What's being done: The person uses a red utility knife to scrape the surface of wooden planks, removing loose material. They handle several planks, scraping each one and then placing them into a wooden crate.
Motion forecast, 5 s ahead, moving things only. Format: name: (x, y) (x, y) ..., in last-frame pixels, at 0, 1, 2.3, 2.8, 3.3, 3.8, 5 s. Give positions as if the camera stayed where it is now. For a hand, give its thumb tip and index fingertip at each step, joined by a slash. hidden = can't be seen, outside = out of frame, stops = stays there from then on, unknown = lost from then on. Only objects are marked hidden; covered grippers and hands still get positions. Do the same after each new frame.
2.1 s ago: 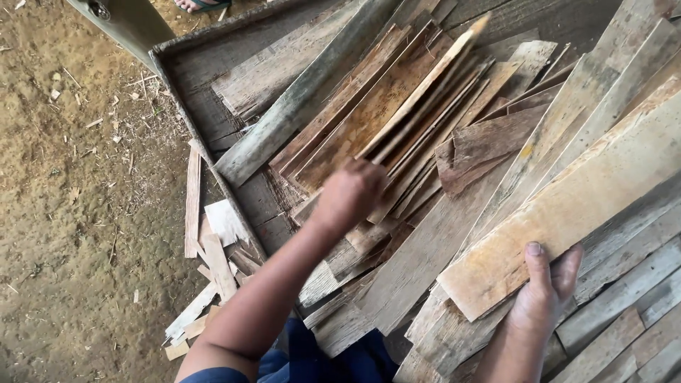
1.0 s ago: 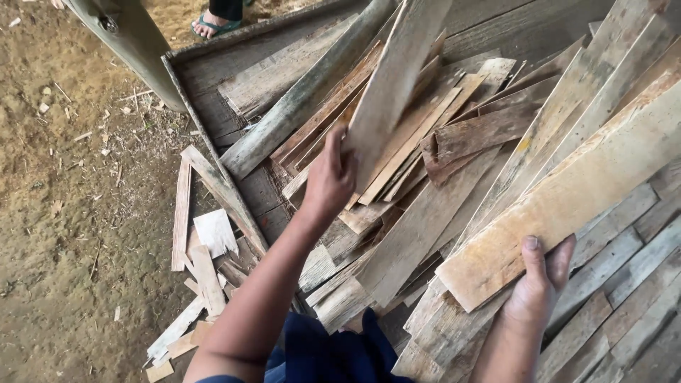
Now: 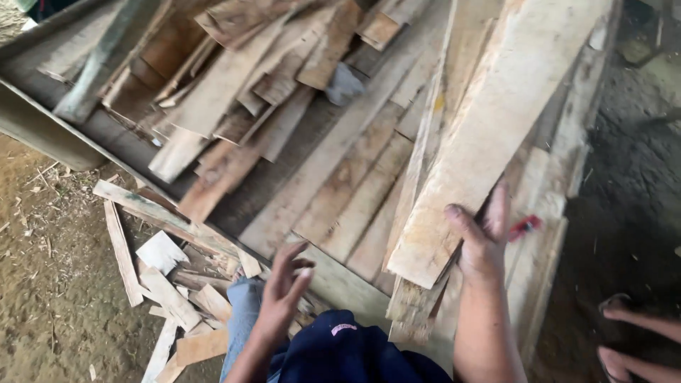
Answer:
bundle of thin wooden planks: (442, 138) outside (661, 218) (617, 110) (583, 82) (608, 156) (592, 184)
pale cream wooden plank: (495, 122) (385, 348) (623, 225) (596, 121) (576, 79) (570, 58) (540, 118)
left hand: (308, 271)/(307, 245) outside outside (652, 145)/(649, 145) (625, 93)/(601, 93) (632, 139)/(620, 132) (616, 159)/(598, 150)
right hand: (452, 209)/(490, 161) outside outside outside (672, 93)/(642, 67) (618, 49)/(603, 28) (572, 83)/(553, 75)

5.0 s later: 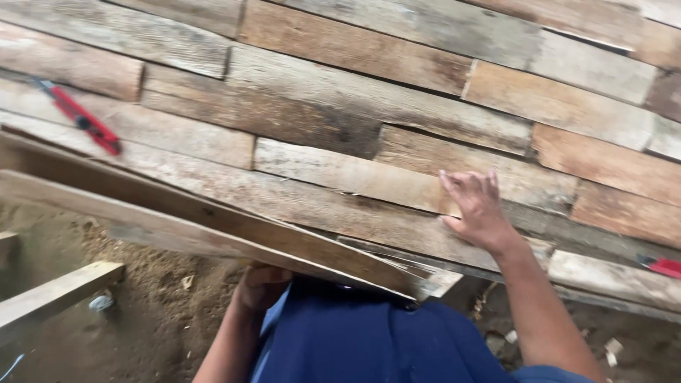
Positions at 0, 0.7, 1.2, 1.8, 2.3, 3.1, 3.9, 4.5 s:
bundle of thin wooden planks: (202, 229) (239, 198) (254, 176) (249, 174) (285, 156) (281, 175) (255, 220) (244, 220)
pale cream wooden plank: (356, 177) (367, 181) (364, 180) (364, 182) (386, 186) (386, 186) (366, 182) (364, 180)
left hand: (285, 279)/(295, 253) (290, 247)/(302, 204) (302, 220)/(308, 181) (293, 225)/(301, 192) (343, 221)/(357, 190) (337, 236)/(331, 205) (324, 262)/(333, 202) (316, 263)/(326, 205)
right hand: (446, 221)/(440, 176) (485, 208)/(493, 191) (474, 210)/(491, 194) (500, 190)/(503, 180) (509, 203)/(511, 171) (509, 201)/(513, 167) (474, 222)/(480, 199) (380, 193)/(372, 180)

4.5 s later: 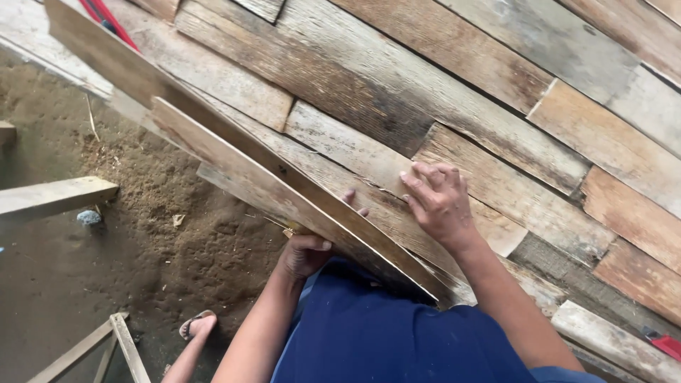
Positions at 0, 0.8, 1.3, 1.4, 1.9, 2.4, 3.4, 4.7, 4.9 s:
red utility knife: (666, 345) (666, 345) (666, 345) (666, 345) (666, 345) (666, 345) (666, 345) outside outside
bundle of thin wooden planks: (261, 186) (401, 166) (515, 187) (526, 185) (613, 207) outside outside outside outside
pale cream wooden plank: (388, 172) (346, 155) (323, 145) stops
mottled brown wooden plank: hidden (384, 131) (452, 135) (464, 142) (680, 203) outside outside outside outside
left hand: (327, 252)/(349, 192) (410, 204)/(411, 185) (441, 208)/(452, 190) (446, 209)/(458, 196) (552, 231)/(551, 219) outside/(675, 259) outside outside (671, 259)/(679, 252)
right hand: (406, 193)/(403, 178) (454, 268)/(493, 215) (482, 301)/(537, 256) (491, 302)/(547, 263) (601, 348)/(674, 319) outside outside outside outside

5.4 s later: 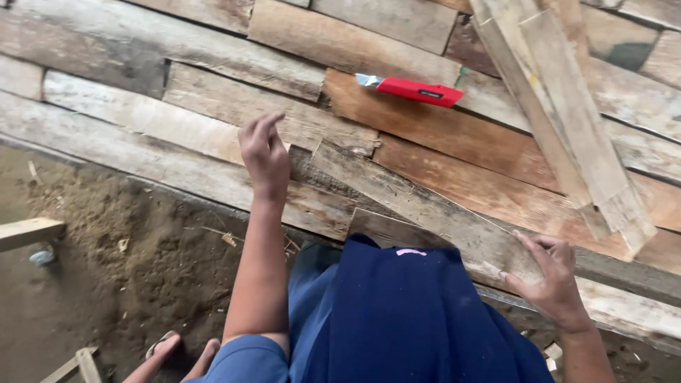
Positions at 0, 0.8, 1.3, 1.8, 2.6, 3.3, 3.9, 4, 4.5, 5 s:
grey weathered wooden plank: (426, 213) (388, 197) (397, 200) (396, 201) (403, 203) (400, 202) (399, 201) (404, 201) (413, 202) (384, 196)
left hand: (273, 127)/(282, 115) (301, 174)/(295, 155) (337, 185)/(336, 161) (340, 188)/(336, 160) (340, 189)/(346, 162) (362, 198)/(363, 174) (365, 199)/(367, 170) (365, 199)/(373, 171) (401, 210)/(414, 185) (390, 211)/(359, 173)
right hand: (507, 276)/(519, 236) (476, 249)/(481, 215) (511, 252)/(530, 240) (511, 251)/(528, 239) (505, 253)/(528, 238) (505, 250)/(528, 230) (506, 253)/(527, 229) (521, 240)/(543, 219) (490, 155)/(503, 133) (422, 108)/(411, 76)

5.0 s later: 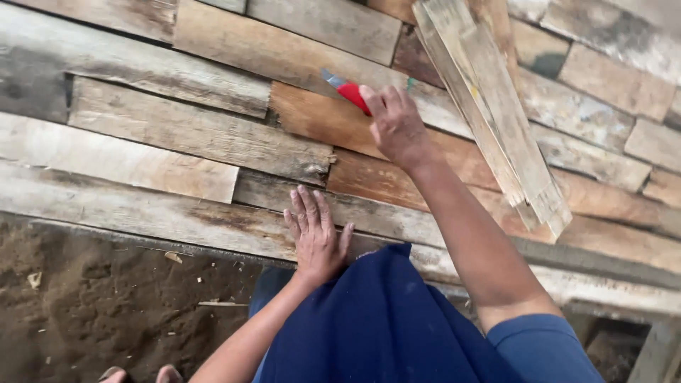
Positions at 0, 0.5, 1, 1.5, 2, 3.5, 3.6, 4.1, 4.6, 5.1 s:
red utility knife: (355, 96) (367, 202) (352, 200) (361, 207) (388, 211) (367, 204) (361, 189) (497, 211) (537, 269) (528, 171)
grey weathered wooden plank: (346, 213) (337, 207) (342, 201) (341, 201) (339, 202) (342, 203) (337, 201) (345, 202) (334, 204) (334, 202)
left hand: (352, 227)/(318, 192) (380, 223)/(325, 199) (385, 225)/(325, 195) (386, 226)/(326, 195) (384, 226)/(335, 187) (380, 223)/(328, 199) (383, 224)/(326, 193) (384, 228)/(326, 195) (408, 232)/(407, 193) (429, 239)/(421, 200)
right hand: (375, 121)/(363, 90) (383, 227)/(366, 197) (374, 223)/(352, 199) (386, 228)/(359, 208) (427, 222)/(389, 212) (387, 207)/(381, 200) (381, 203)/(382, 190) (489, 237)/(488, 209) (512, 276)/(527, 268) (516, 192)/(542, 163)

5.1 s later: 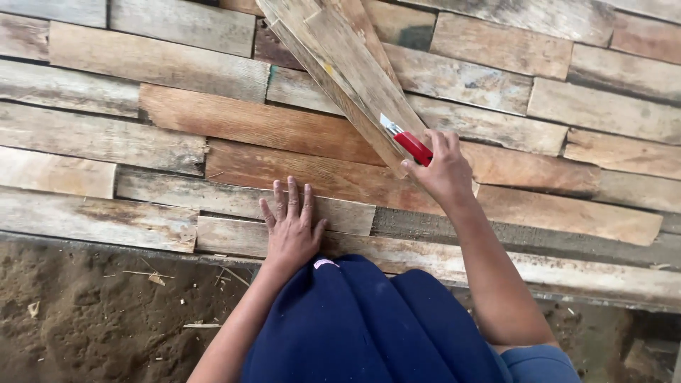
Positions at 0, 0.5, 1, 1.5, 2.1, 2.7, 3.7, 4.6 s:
red utility knife: (411, 145) (468, 124) (459, 138) (529, 205) (433, 146) (622, 225) (546, 274) (382, 258)
short beige wooden plank: (364, 80) (429, 65) stops
long whitish speckled plank: hidden (369, 92) (387, 92) (452, 109) (476, 88) stops
mottled brown wooden plank: (364, 32) (364, 32) (364, 32) (364, 32) (367, 61) (450, 190) (476, 270) (404, 266)
left hand: (326, 225)/(310, 186) (332, 234)/(318, 197) (330, 241)/(322, 209) (377, 215)/(382, 188) (401, 222)/(399, 202) (460, 190)/(449, 198) (427, 278)/(422, 276) (438, 293)/(429, 275)
right hand: (404, 168)/(425, 135) (454, 148)/(480, 126) (452, 161)/(467, 151) (502, 220)/(515, 216) (437, 168)/(447, 155) (602, 241)/(595, 229) (538, 291)/(541, 276) (405, 272)/(378, 256)

